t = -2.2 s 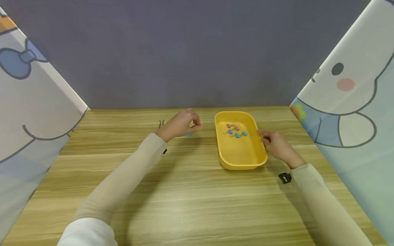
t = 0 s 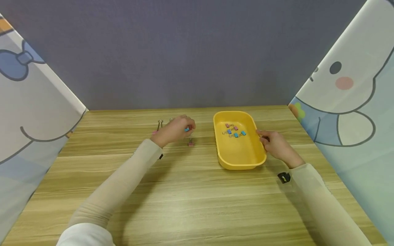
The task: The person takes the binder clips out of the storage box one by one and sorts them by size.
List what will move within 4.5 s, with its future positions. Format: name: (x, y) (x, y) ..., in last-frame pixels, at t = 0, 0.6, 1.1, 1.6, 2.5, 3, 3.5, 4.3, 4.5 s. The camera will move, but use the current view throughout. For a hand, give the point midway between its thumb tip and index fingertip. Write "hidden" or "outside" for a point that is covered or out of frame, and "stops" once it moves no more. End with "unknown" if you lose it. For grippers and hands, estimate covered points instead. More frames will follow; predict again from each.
left hand: (193, 132) (215, 125) (229, 129) (233, 129) (229, 135) (228, 138) (229, 137) (231, 134) (231, 133)

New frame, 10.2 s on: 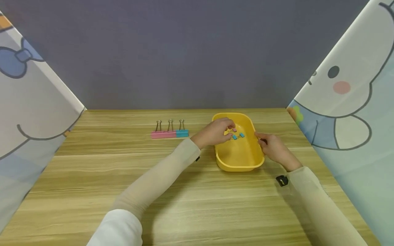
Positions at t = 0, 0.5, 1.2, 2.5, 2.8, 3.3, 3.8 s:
left hand: (236, 134) (236, 137) (236, 138) (234, 146) (234, 145) (234, 144) (235, 139)

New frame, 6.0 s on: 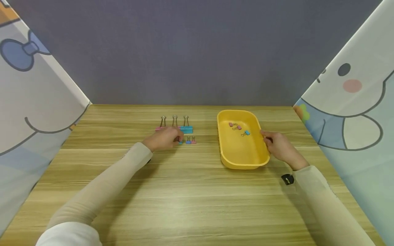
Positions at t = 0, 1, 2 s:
left hand: (177, 144) (181, 143) (211, 128)

